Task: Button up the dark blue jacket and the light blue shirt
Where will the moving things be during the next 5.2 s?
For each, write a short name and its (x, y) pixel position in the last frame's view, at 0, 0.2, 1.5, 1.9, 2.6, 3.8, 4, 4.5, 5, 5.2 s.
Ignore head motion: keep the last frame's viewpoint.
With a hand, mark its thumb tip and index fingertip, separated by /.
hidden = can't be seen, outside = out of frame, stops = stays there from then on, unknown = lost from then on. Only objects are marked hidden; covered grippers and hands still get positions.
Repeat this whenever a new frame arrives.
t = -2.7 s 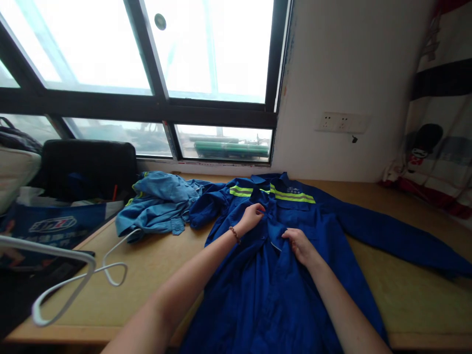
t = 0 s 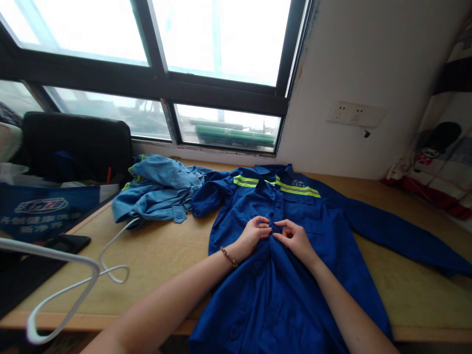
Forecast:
dark blue jacket with reflective stripes: (280, 252) (280, 252) (281, 242) (281, 242) (279, 242) (278, 250) stops
left hand: (274, 230)/(268, 222) (273, 232)/(267, 221) (267, 211)/(270, 201) (257, 237)/(261, 234) (258, 238)/(253, 231) (267, 236)/(267, 235) (267, 237)/(266, 234) (266, 232)/(264, 229) (270, 236)/(267, 233) (269, 235)/(267, 232)
right hand: (275, 234)/(274, 227) (275, 234)/(274, 226) (280, 227)/(279, 224) (268, 242)/(279, 246) (264, 243)/(276, 246) (280, 238)/(275, 234) (280, 234)/(273, 232) (278, 230)/(270, 233) (273, 248)/(272, 243) (277, 238)/(272, 233)

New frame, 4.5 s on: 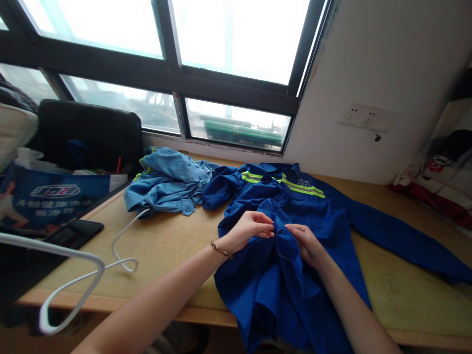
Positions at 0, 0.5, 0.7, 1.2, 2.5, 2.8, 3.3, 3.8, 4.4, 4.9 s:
dark blue jacket with reflective stripes: (288, 246) (288, 248) (287, 248) (288, 249) (289, 248) (288, 248) (288, 247) (287, 247) (288, 224) (288, 222)
left hand: (277, 228)/(274, 226) (280, 233)/(277, 230) (279, 232)/(276, 229) (278, 231)/(276, 230) (272, 230)/(266, 226) (272, 229)/(265, 223) (277, 237)/(271, 228) (275, 229)/(273, 226) (264, 219)/(263, 219) (254, 218)/(256, 209)
right hand: (289, 228)/(280, 230) (284, 245)/(281, 240) (287, 235)/(282, 231) (283, 233)/(279, 233) (274, 237)/(276, 229) (273, 236)/(275, 227) (280, 229)/(283, 237) (284, 231)/(287, 220) (285, 211)/(287, 202) (284, 251)/(276, 234)

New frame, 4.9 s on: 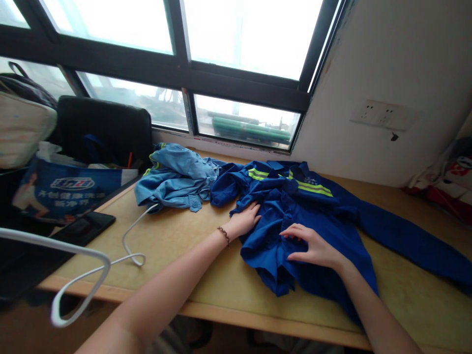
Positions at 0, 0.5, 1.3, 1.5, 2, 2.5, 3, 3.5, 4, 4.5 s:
dark blue jacket with reflective stripes: (296, 222) (299, 225) (299, 227) (298, 227) (298, 227) (299, 229) stops
left hand: (261, 217)/(263, 207) (272, 223)/(275, 222) (263, 239)/(265, 237) (264, 239)/(264, 237) (276, 231)/(271, 233) (283, 257)/(281, 251) (287, 265)/(287, 264) (286, 289)/(283, 287) (293, 248)/(287, 248) (290, 245)/(285, 240)
right hand: (293, 252)/(284, 235) (304, 258)/(286, 243) (298, 235)/(295, 231) (295, 247)/(292, 246) (287, 266)/(290, 262) (308, 223)/(298, 224) (298, 242)/(291, 244) (293, 259)/(287, 258) (296, 238)/(292, 248) (296, 237)/(291, 241)

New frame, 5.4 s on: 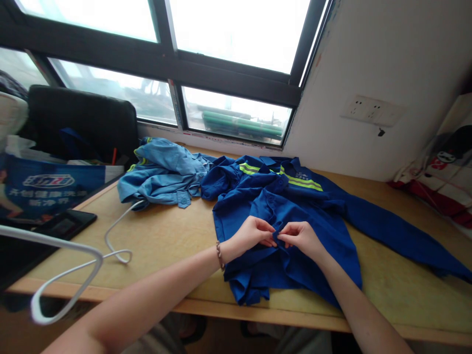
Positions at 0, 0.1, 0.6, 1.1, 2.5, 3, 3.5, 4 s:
left hand: (281, 235)/(278, 235) (281, 229)/(278, 234) (277, 230)/(270, 231) (275, 228)/(268, 230) (271, 235)/(273, 236) (272, 232)/(267, 239) (272, 231)/(267, 236) (274, 233)/(274, 237)

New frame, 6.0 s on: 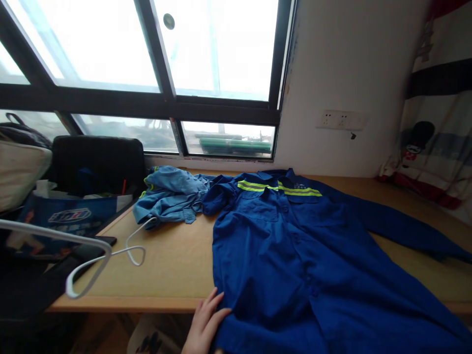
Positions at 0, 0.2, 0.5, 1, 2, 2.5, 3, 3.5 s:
dark blue jacket with reflective stripes: (299, 258) (299, 256) (299, 253) (299, 248) (296, 251) (297, 243) stops

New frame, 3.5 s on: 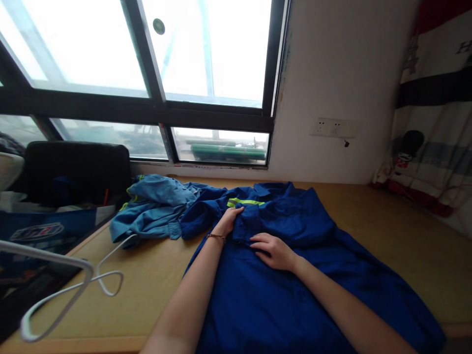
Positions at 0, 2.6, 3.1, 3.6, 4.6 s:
dark blue jacket with reflective stripes: (294, 265) (288, 262) (285, 261) (282, 262) (290, 265)
left hand: (245, 208)/(246, 209) (243, 212)/(242, 205) (206, 200)/(201, 196) (161, 181)/(170, 179) (230, 209)/(234, 205)

